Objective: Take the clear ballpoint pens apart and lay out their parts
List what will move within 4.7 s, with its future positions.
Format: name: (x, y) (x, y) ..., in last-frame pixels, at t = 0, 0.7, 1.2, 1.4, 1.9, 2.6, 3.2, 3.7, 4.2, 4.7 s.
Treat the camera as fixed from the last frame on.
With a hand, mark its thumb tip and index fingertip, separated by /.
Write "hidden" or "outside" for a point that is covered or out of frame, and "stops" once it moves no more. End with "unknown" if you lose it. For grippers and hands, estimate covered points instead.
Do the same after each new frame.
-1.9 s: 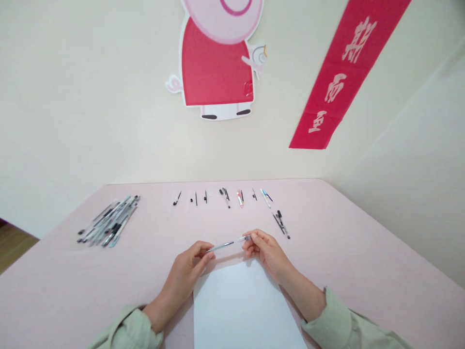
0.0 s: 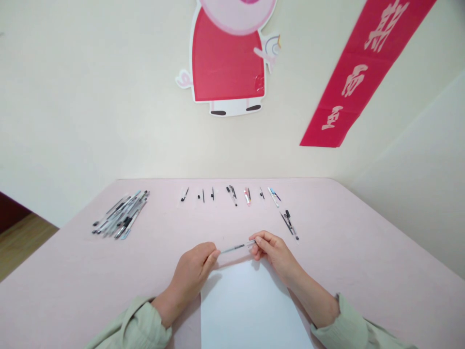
clear pen barrel: (229, 250) (229, 251) (229, 252) (227, 252) (218, 243) (224, 247) (219, 248) (218, 250) (225, 257) (225, 258)
clear pen top with clip: (252, 242) (251, 243) (251, 243) (251, 244) (282, 219) (273, 223) stops
black ink refill: (238, 247) (238, 248) (237, 249) (235, 249) (226, 238) (231, 244) (260, 230) (271, 221) (252, 238) (278, 217)
left hand: (219, 252)/(215, 264) (220, 253)/(216, 269) (222, 257)/(222, 258) (223, 259)/(225, 260) (216, 248)/(216, 252) (221, 253)/(222, 254) (221, 250)/(222, 254) (221, 252)/(223, 255) (226, 261)/(229, 262) (226, 261)/(229, 261)
right hand: (255, 237)/(251, 241) (255, 238)/(250, 241) (254, 239)/(250, 242) (255, 238)/(250, 241) (279, 223)/(283, 223) (253, 234)/(249, 233) (272, 230)/(269, 234) (283, 224)/(279, 227) (264, 236)/(261, 240) (286, 223)/(284, 226)

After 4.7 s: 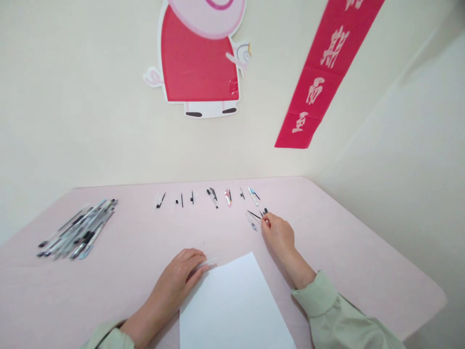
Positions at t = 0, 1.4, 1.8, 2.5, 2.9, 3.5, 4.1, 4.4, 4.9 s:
clear pen barrel: (206, 264) (218, 269) (217, 270) (220, 270) (222, 269) (246, 229) stops
black ink refill: (256, 216) (251, 217) (251, 217) (251, 217) (251, 217) (251, 217) (253, 221) (252, 214) (199, 272)
left hand: (207, 267)/(210, 266) (217, 272)/(225, 279) (219, 272)/(222, 284) (221, 273)/(219, 288) (216, 263)/(211, 281) (215, 262)/(216, 278) (215, 262)/(216, 279) (214, 260)/(217, 267) (204, 253)/(212, 257)
right hand: (265, 221)/(263, 224) (244, 235)/(242, 237) (256, 230)/(256, 231) (217, 275)/(216, 276) (222, 275)/(221, 272) (248, 233)/(250, 231) (264, 230)/(262, 231) (261, 231)/(260, 232) (219, 280)/(221, 279)

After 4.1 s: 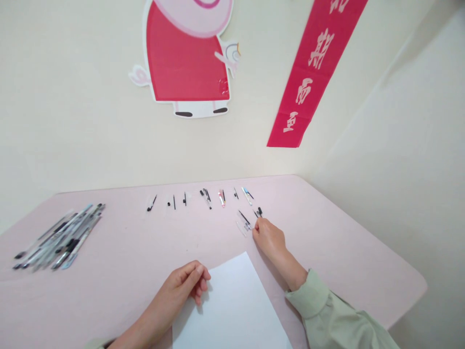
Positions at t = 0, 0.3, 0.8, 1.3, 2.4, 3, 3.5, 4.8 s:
black ink refill: (246, 220) (244, 214) (188, 275) (193, 272) (196, 271) (199, 270) (200, 270) (203, 269)
left hand: (208, 264)/(210, 281) (207, 262)/(211, 269) (197, 255)/(205, 259) (196, 259)/(199, 257) (194, 259)/(193, 261) (196, 262)/(193, 267) (196, 263)/(193, 268) (197, 267)/(195, 269)
right hand: (258, 229)/(256, 231) (255, 230)/(254, 232) (212, 282)/(214, 281) (215, 277)/(215, 282) (219, 271)/(215, 280) (222, 268)/(218, 276) (221, 268)/(217, 276) (223, 263)/(220, 274)

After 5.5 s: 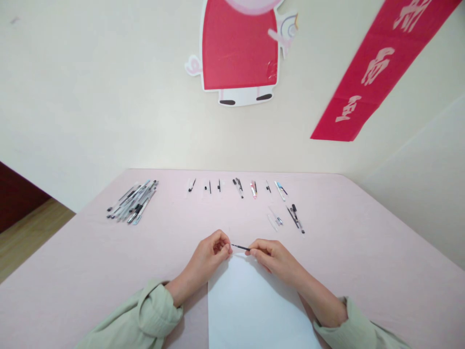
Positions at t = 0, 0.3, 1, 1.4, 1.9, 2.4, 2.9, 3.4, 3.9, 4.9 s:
left hand: (230, 249)/(230, 250) (229, 246)/(229, 248) (231, 245)/(230, 247) (224, 239)/(221, 241) (231, 244)/(230, 246) (232, 246)/(231, 247) (227, 241)/(225, 242) (232, 244)/(230, 243) (231, 246)/(231, 246) (232, 242)/(230, 245)

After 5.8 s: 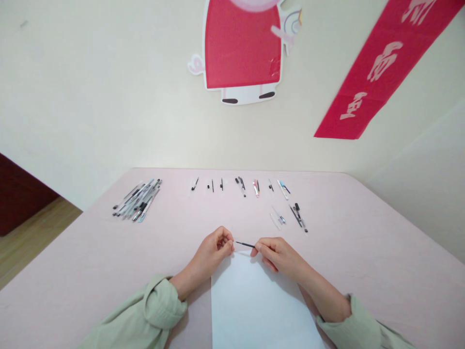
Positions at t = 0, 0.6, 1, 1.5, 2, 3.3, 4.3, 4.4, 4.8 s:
black ink refill: (248, 245) (248, 246) (249, 246) (247, 246) (251, 241) (282, 214) stops
left hand: (235, 242)/(232, 244) (234, 244)/(233, 245) (233, 242)/(231, 244) (234, 245)/(233, 246) (231, 238)/(229, 241) (232, 232)/(227, 237) (225, 227)/(228, 234) (227, 229)/(228, 232) (188, 210)/(193, 207)
right hand: (256, 246)/(253, 259) (256, 247)/(252, 260) (256, 246)/(252, 259) (256, 249)/(252, 258) (258, 244)/(248, 238) (291, 223)/(283, 217) (253, 250)/(245, 250) (254, 251)/(245, 252) (231, 304)/(216, 274)

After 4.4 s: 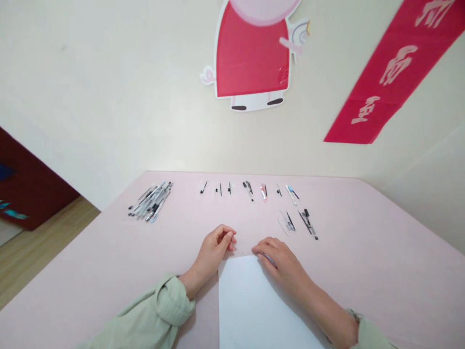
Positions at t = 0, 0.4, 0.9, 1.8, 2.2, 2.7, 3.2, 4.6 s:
white sheet of paper: (264, 306) (263, 299) (264, 301) (260, 304) (239, 292) (237, 285) stops
clear pen with black grip: hidden hidden (156, 198) (219, 223) (219, 224) (219, 223) (239, 239) (250, 241)
left hand: (233, 232)/(235, 236) (197, 212)/(201, 210) (160, 203)/(157, 203) (221, 224)/(222, 222) (220, 225)/(222, 223) (221, 226)/(222, 224) (234, 246)/(240, 238) (235, 250)/(237, 250)
right hand: (260, 256)/(252, 256) (237, 308)/(222, 277) (235, 277)/(225, 255) (262, 263)/(254, 248) (262, 260)/(247, 255) (248, 240)/(238, 245) (242, 232)/(237, 234) (250, 233)/(241, 240)

